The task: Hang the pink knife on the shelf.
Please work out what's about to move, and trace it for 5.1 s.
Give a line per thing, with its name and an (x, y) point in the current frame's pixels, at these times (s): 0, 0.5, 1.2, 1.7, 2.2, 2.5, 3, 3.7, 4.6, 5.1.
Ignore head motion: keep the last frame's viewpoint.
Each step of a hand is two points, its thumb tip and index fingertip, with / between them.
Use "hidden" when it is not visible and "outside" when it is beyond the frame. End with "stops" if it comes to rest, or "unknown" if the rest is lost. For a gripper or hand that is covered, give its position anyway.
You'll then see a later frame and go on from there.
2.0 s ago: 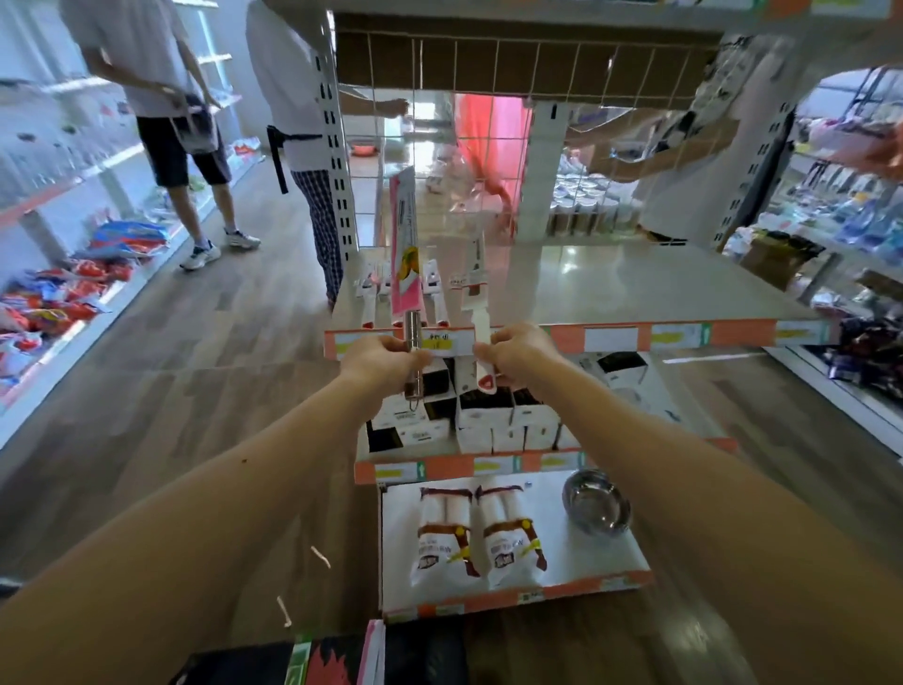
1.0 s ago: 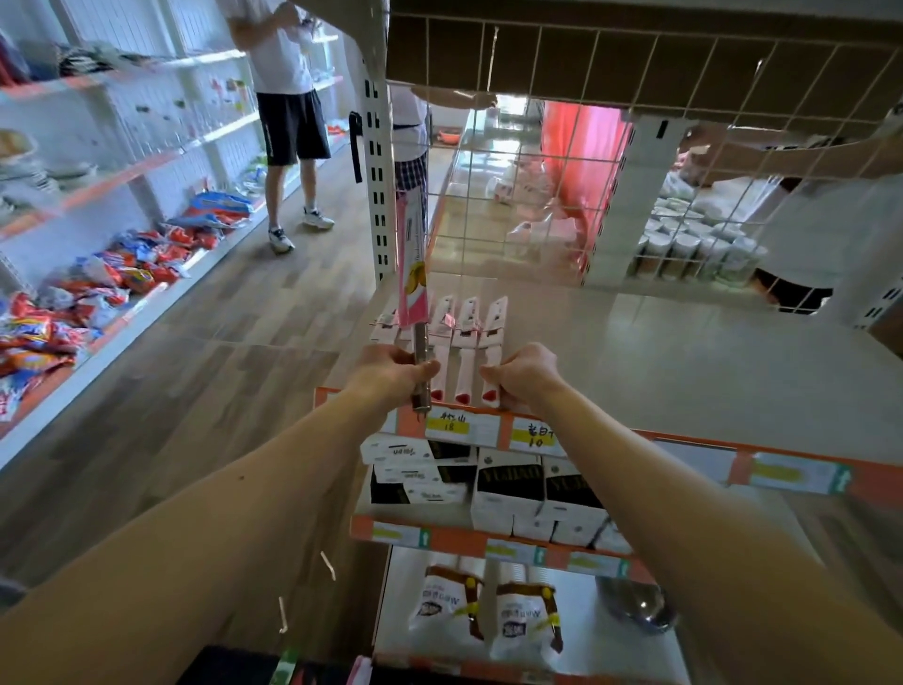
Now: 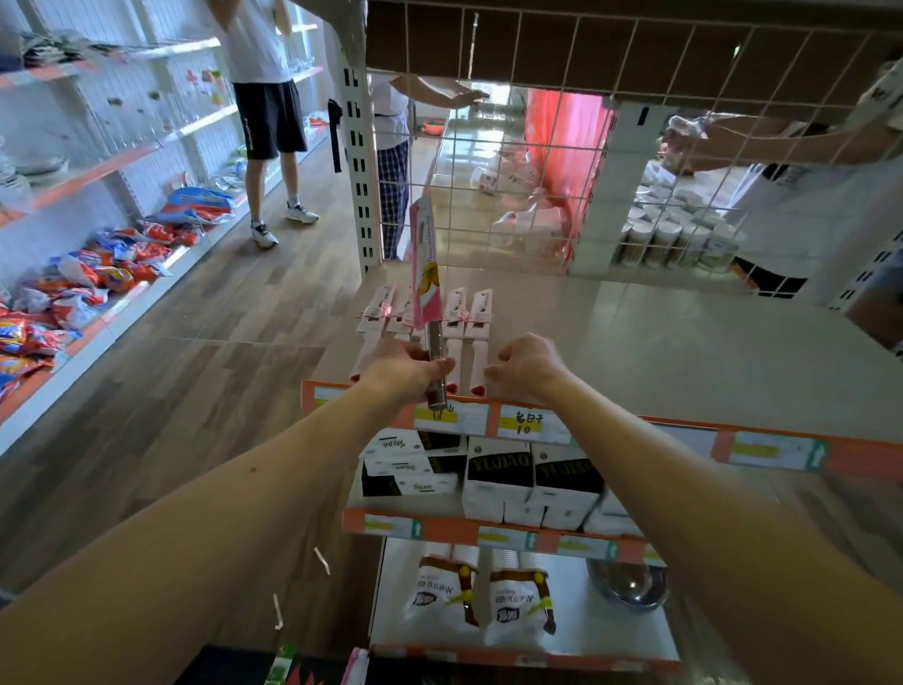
steel knife in pink sleeve: (427, 301) (488, 321) (559, 320) (605, 334) (673, 340) (674, 341) (681, 345) (686, 342) (683, 350) (683, 350)
left hand: (454, 360)/(444, 368) (513, 382)/(495, 394) (589, 366)/(572, 374) (637, 375)/(612, 384) (713, 378)/(699, 385) (717, 379)/(695, 382) (719, 386)/(695, 386) (734, 387)/(697, 379) (551, 390)/(533, 376) (343, 595)/(350, 571)
right hand: (485, 366)/(495, 377) (559, 394)/(565, 383) (645, 381)/(638, 368) (677, 373)/(670, 361) (746, 386)/(740, 375) (776, 382)/(769, 374) (763, 371)/(757, 362) (769, 388)/(762, 379) (637, 411)/(625, 398) (421, 635)/(421, 627)

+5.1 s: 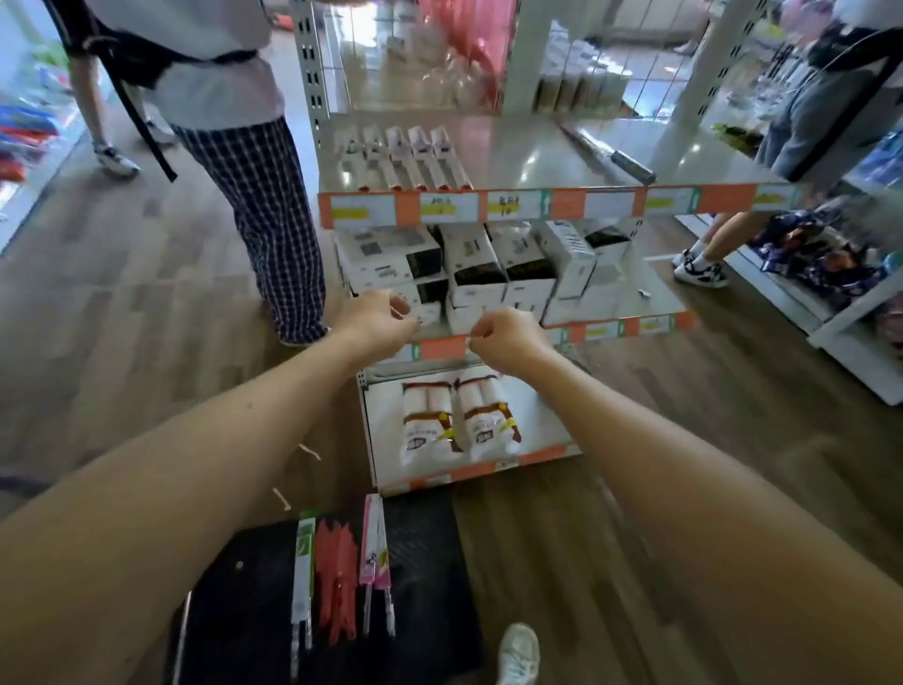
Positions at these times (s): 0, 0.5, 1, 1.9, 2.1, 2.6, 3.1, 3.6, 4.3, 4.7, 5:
steel knife in pink sleeve with barcode: (368, 565) (368, 565) (368, 565) (363, 567) (359, 542) (354, 407) (509, 314) (696, 250) (685, 121) (653, 117) (641, 121)
steel knife in pink sleeve: (384, 568) (384, 568) (384, 568) (386, 563) (398, 523) (403, 394) (565, 308) (761, 274) (731, 138) (680, 129) (670, 134)
left hand: (421, 311)/(414, 309) (359, 494)/(358, 494) (366, 609)/(363, 605) (377, 592)/(370, 597) (377, 565)/(372, 572) (378, 463)/(375, 475) (533, 388)/(526, 403) (721, 307)/(713, 327) (703, 155)/(692, 149) (664, 149)/(666, 139) (660, 156)/(651, 146)
right hand: (477, 335)/(471, 341) (406, 488)/(408, 484) (399, 591)/(407, 593) (388, 588)/(392, 590) (400, 561)/(403, 556) (405, 453)/(411, 447) (557, 380)/(558, 377) (746, 330)/(744, 340) (726, 173)/(741, 172) (682, 155)/(692, 153) (668, 158)/(690, 151)

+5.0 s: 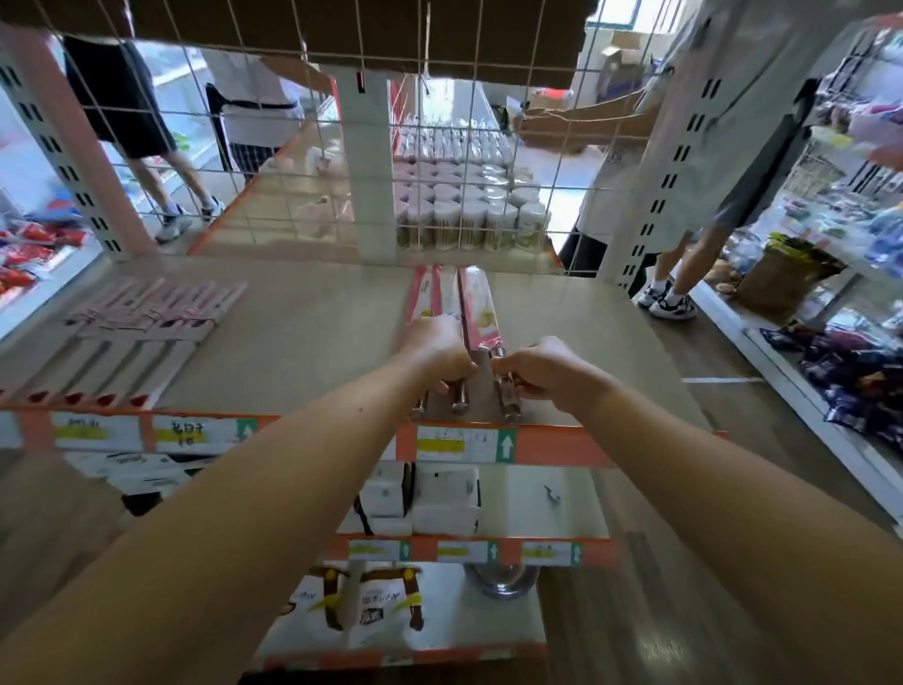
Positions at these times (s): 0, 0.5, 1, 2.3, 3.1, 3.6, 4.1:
steel knife in pink sleeve: (419, 311) (419, 311) (419, 311) (401, 322) (404, 319) (406, 334) (406, 334)
steel knife in pink sleeve with barcode: (450, 314) (444, 316) (442, 317) (438, 331) stops
steel knife in pink sleeve: (487, 336) (479, 337) (475, 337) (474, 336) (471, 335) stops
left hand: (475, 365)/(464, 348) (459, 365)/(440, 333) (450, 366)/(442, 350) (416, 351)/(409, 329) (423, 353)/(414, 325) (403, 323)/(391, 327) (338, 373)/(340, 361)
right hand: (487, 368)/(507, 367) (472, 360)/(484, 372) (469, 357)/(489, 373) (472, 363)/(488, 369) (467, 362)/(480, 371) (466, 354)/(486, 349) (428, 400)/(437, 377)

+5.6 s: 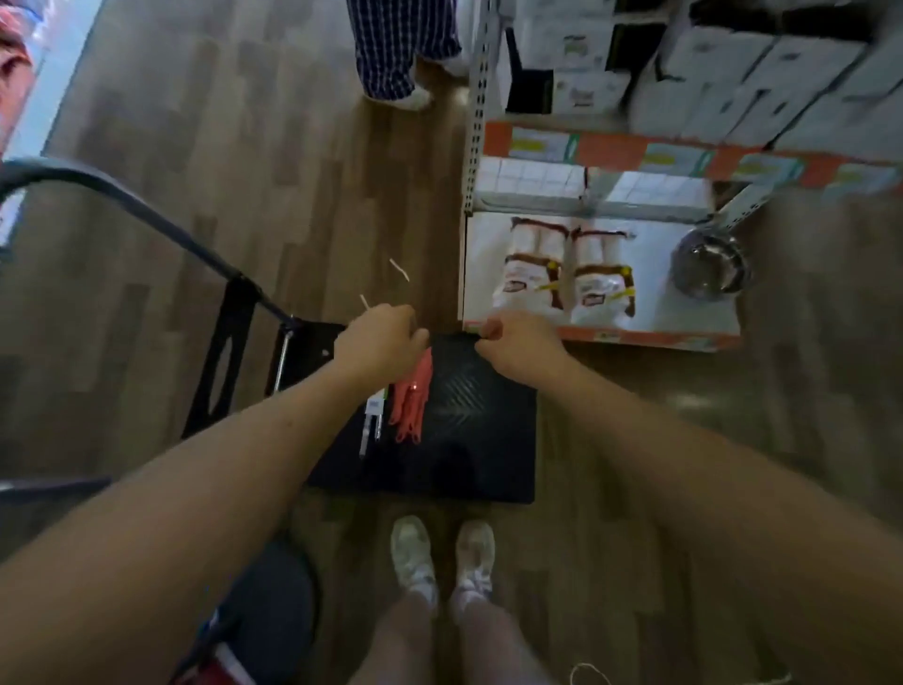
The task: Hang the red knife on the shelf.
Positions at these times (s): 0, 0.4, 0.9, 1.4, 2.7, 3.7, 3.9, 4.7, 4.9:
red knife with sheath: hidden (406, 383) (408, 380) (412, 366) outside outside outside outside outside
red knife with sheath: hidden (416, 389) (418, 387) (444, 369) outside outside outside outside outside
left hand: (425, 322)/(411, 338) (395, 403)/(389, 396) (402, 399)/(395, 397) (408, 383)/(402, 382) outside outside outside outside outside
right hand: (476, 340)/(480, 343) (427, 398)/(437, 393) (405, 400)/(421, 402) (433, 383)/(441, 388) outside outside outside outside outside

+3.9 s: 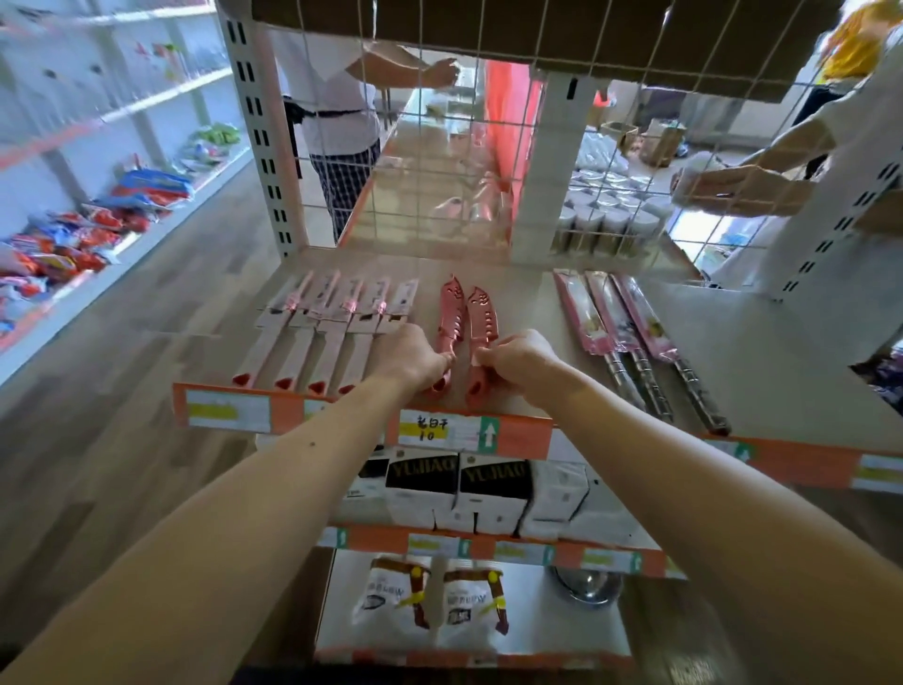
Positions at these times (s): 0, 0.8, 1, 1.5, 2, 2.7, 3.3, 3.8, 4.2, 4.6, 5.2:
red knife with sheath: (449, 332) (442, 329) (437, 328) (435, 330) stops
red knife with sheath: (483, 342) (466, 339) (464, 339) (464, 337) (463, 319) stops
left hand: (453, 350)/(434, 364) (438, 351)/(432, 340) (438, 353)/(431, 341) (439, 353)/(428, 339) (444, 347)/(432, 337) (367, 521)/(360, 477) outside outside outside outside outside
right hand: (472, 352)/(473, 361) (447, 361)/(466, 365) (445, 358)/(462, 363) (443, 358)/(462, 367) (452, 338)/(474, 368) (481, 525)/(477, 535) outside outside outside outside outside

